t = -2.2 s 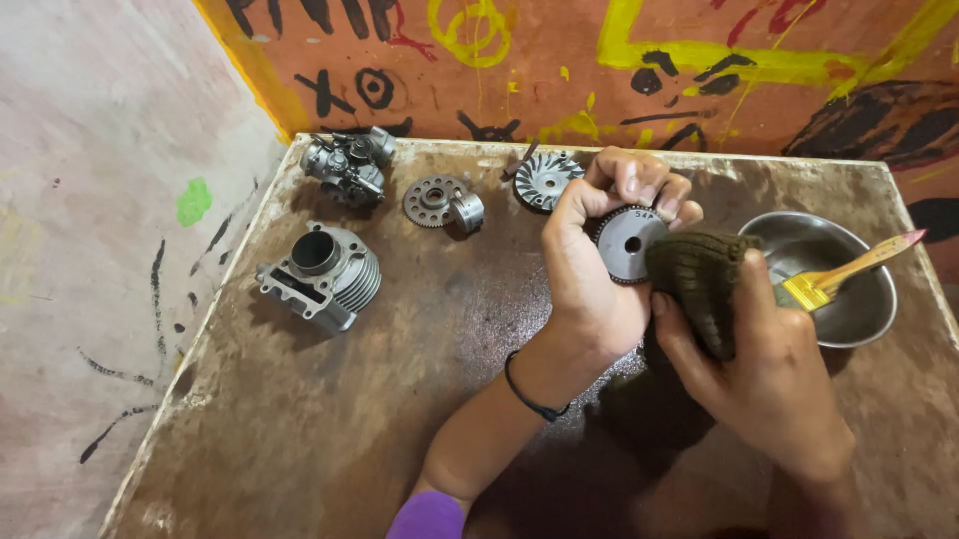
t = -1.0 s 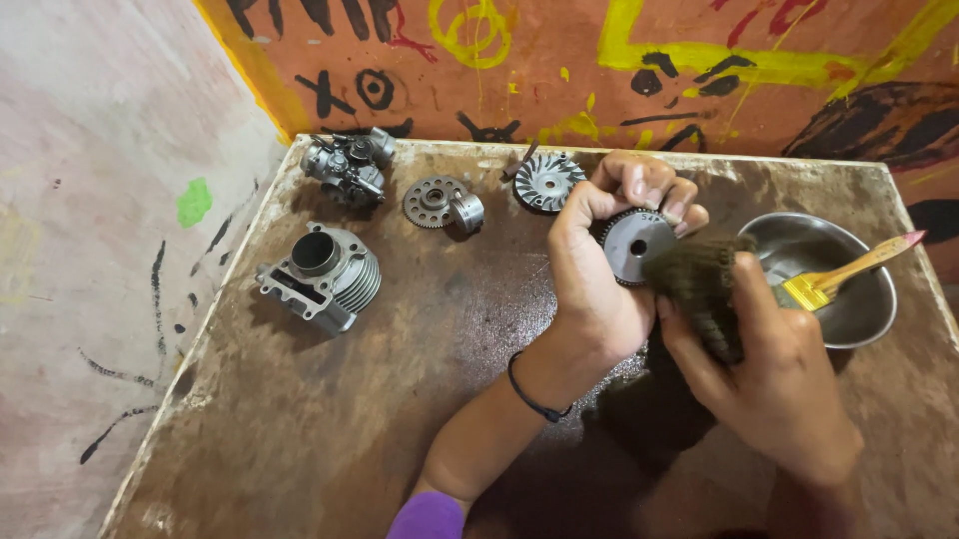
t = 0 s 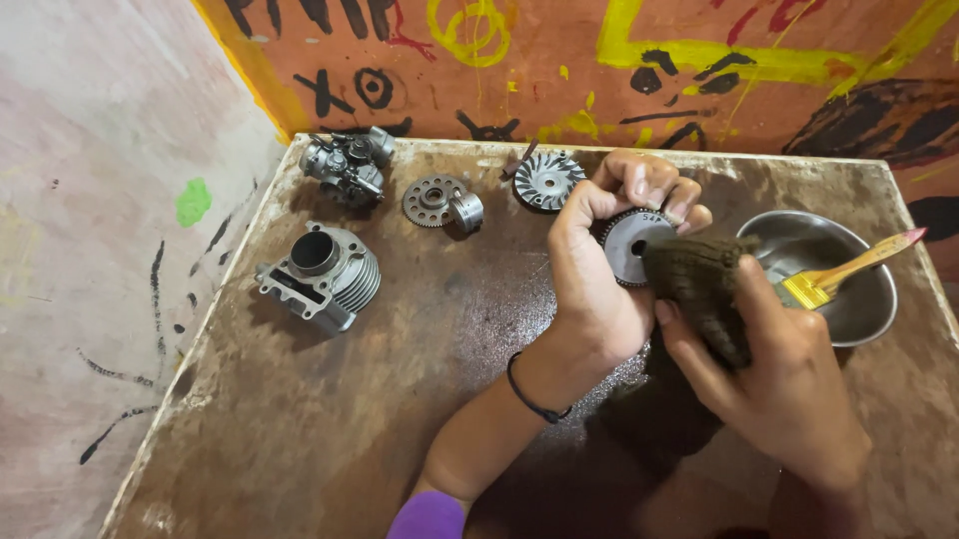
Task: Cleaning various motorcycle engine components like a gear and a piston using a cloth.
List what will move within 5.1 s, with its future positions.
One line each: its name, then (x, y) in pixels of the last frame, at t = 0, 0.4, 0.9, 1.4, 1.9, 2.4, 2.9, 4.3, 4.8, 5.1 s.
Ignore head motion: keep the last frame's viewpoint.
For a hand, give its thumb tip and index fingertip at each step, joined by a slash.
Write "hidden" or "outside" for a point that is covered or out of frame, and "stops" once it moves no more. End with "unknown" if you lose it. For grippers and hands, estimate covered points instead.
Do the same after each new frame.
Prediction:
small metal double gear: (634, 247) (639, 248) (640, 243) (638, 245) (645, 244) (639, 246) (637, 247) (657, 244) (657, 250) (650, 240)
left hand: (620, 203)/(626, 197) (624, 202)/(628, 200) (622, 193)/(626, 192) (624, 198)/(628, 196) (627, 199)/(631, 205) (622, 198)/(626, 196) (620, 199)/(624, 197) (645, 207)/(652, 213) stops
right hand: (669, 323)/(704, 275) (670, 318)/(709, 267) (660, 319)/(700, 280) (657, 312)/(713, 267) (660, 311)/(713, 271) (655, 308)/(712, 257) (656, 311)/(713, 263) (670, 335)/(697, 310) (670, 338)/(693, 302) (656, 325)/(682, 291)

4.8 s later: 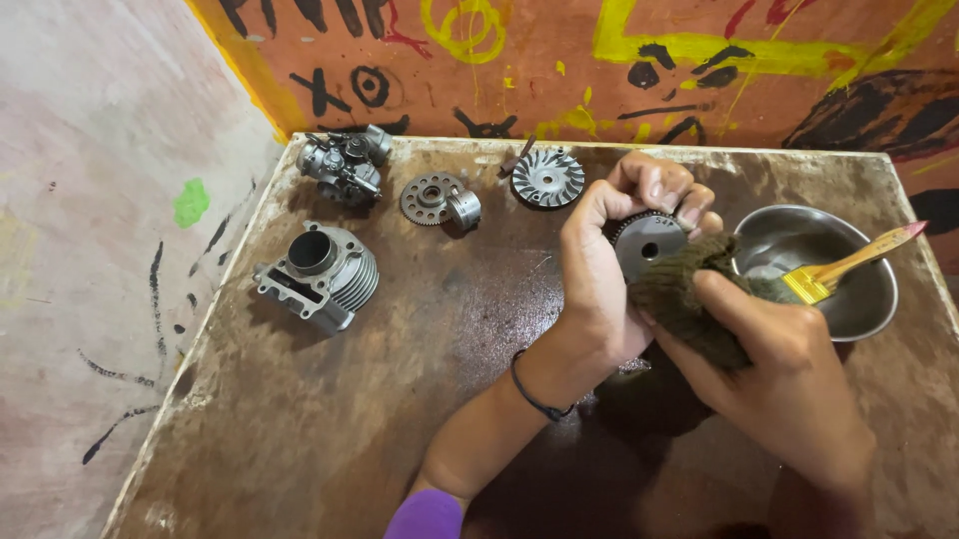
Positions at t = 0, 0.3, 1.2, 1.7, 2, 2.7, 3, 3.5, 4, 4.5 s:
dark olive knitted cloth: (680, 296) (684, 286) (692, 280) (687, 281) (715, 273) (700, 274) (715, 275) stops
right hand: (664, 334)/(687, 298) (650, 321)/(676, 286) (659, 317)/(699, 277) (663, 316)/(691, 296) (717, 318)/(723, 292) (700, 323)/(705, 294) (723, 320)/(722, 285) (721, 320)/(722, 275) (723, 320)/(730, 283) (728, 327)/(728, 282)

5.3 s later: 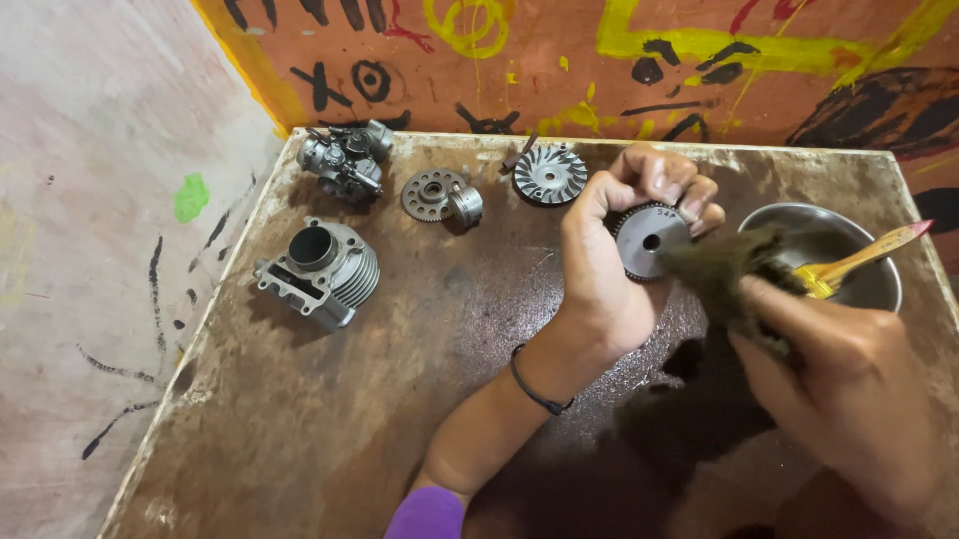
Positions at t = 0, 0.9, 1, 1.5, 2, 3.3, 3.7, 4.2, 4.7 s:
small metal double gear: (650, 241) (657, 232) (641, 233) (652, 237) (688, 240) (797, 218) (758, 200) (754, 190) (784, 199)
dark olive knitted cloth: (722, 284) (681, 278) (680, 284) (709, 283) (779, 273) (815, 319) (830, 263) (834, 293) (865, 296)
left hand: (635, 195)/(643, 199) (641, 192)/(649, 198) (626, 189)/(632, 200) (645, 200)/(652, 207) (663, 197)/(728, 189) (783, 261)/(765, 245) (762, 242)/(752, 216) (753, 231)/(708, 230) (777, 238)/(746, 235)
right hand: (739, 338)/(739, 288) (707, 339)/(700, 299) (710, 343)/(700, 303) (699, 321)/(713, 292) (716, 296)/(753, 275) (865, 271)/(867, 238) (829, 292)/(830, 290) (814, 292)/(843, 264) (801, 293)/(856, 275)

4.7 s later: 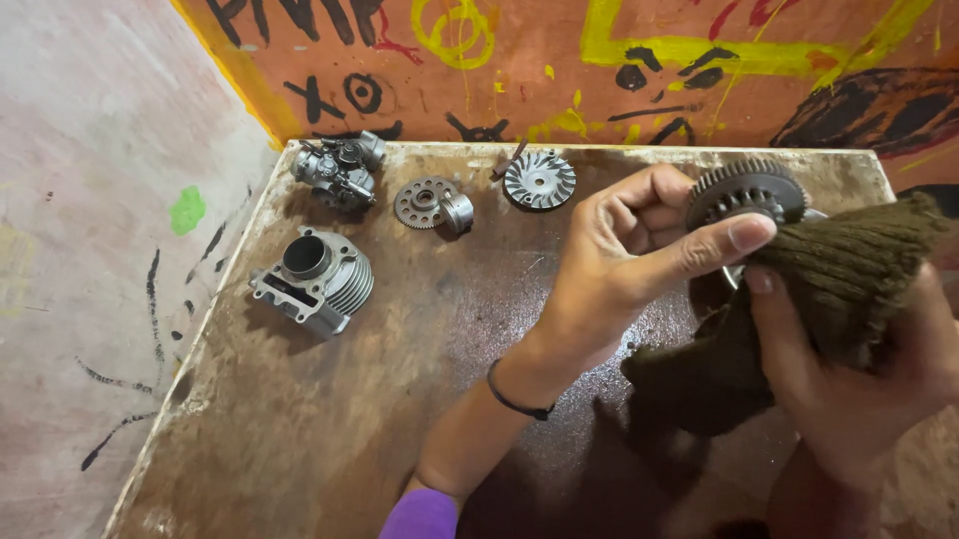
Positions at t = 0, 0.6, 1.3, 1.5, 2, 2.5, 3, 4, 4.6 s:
small metal double gear: (746, 201) (791, 217) (755, 248) (681, 228) (651, 223) (650, 220) (639, 205) (642, 214) (644, 212)
dark olive knitted cloth: (832, 292) (864, 304) (855, 316) (775, 281) (721, 262) (715, 261) (686, 271) (684, 284) (712, 278)
left hand: (741, 237)/(714, 236) (758, 267)/(747, 256) (776, 260)/(755, 249) (642, 200)/(701, 190) (632, 179)/(698, 174) (632, 168)/(695, 153) (608, 159)/(671, 115) (609, 191)/(670, 137) (616, 203)/(651, 176)
right hand: (773, 291)/(823, 272) (808, 277)/(833, 247) (762, 290)/(819, 230) (709, 284)/(750, 276) (704, 289)/(718, 295) (704, 289)/(707, 270) (687, 314)/(685, 284) (691, 329)/(684, 287) (714, 305)/(716, 273)

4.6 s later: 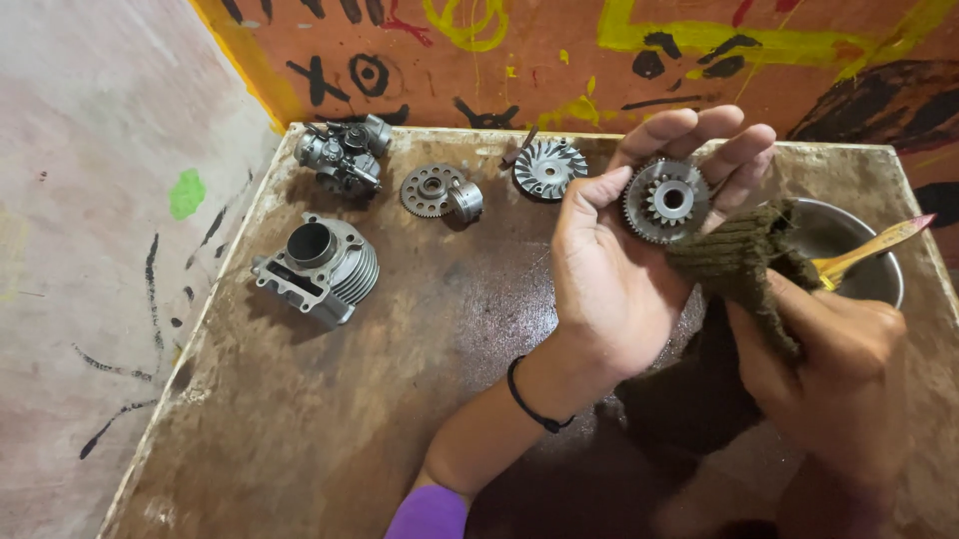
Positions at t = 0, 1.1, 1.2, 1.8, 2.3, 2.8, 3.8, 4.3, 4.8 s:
small metal double gear: (667, 201) (662, 236) (663, 233) (674, 244) (670, 239) (670, 253) (682, 257) (685, 263) (682, 265)
dark olive knitted cloth: (734, 273) (749, 264) (756, 268) (770, 278) (767, 261) (774, 282) (785, 283) (791, 286) (794, 287)
left hand: (636, 191)/(677, 162) (666, 191)/(672, 199) (665, 187)/(674, 198) (678, 204)/(691, 201) (668, 176)/(676, 202) (668, 204)/(669, 229) (668, 192)/(671, 240) (683, 207)/(681, 241) (679, 211)/(675, 246)
right hand: (735, 300)/(739, 267) (699, 274)/(745, 229) (698, 278)/(759, 238) (703, 283)/(756, 226) (684, 277)/(739, 209) (688, 305)/(762, 232) (695, 306)/(793, 219) (705, 309)/(794, 244) (699, 307)/(794, 249)

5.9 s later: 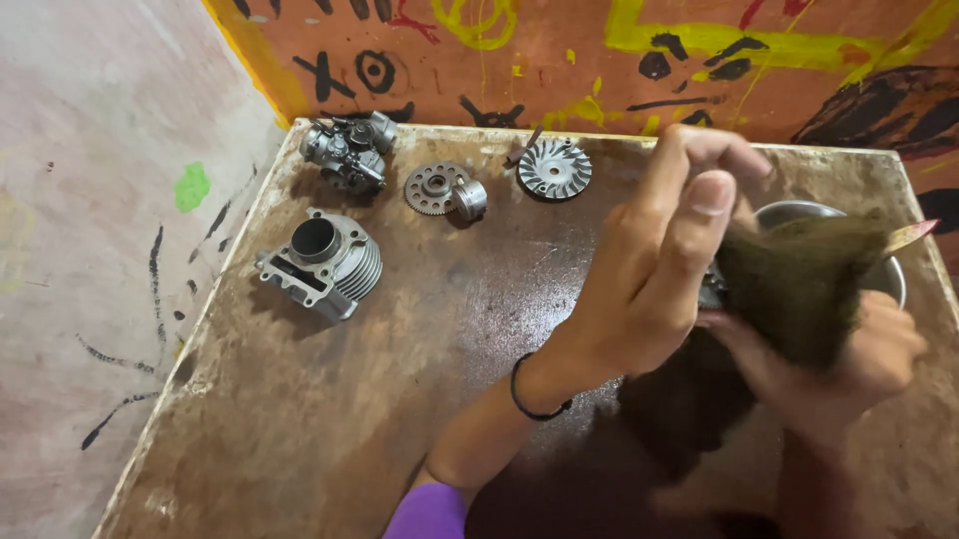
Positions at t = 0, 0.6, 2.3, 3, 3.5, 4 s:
small metal double gear: (710, 284) (707, 267) hidden (449, 152) stops
dark olive knitted cloth: (787, 292) (748, 342) hidden hidden (737, 304) (684, 285)
silver piston: (469, 199) (469, 199) (469, 199) (469, 201) (601, 155) (662, 170)
left hand: (709, 176)/(748, 169) (633, 186)/(730, 245) (477, 163)/(469, 132) (469, 214)/(482, 181) (589, 90)/(652, 71) (617, 94)/(706, 133)
right hand: (702, 306)/(770, 274) (714, 321)/(762, 317) unknown

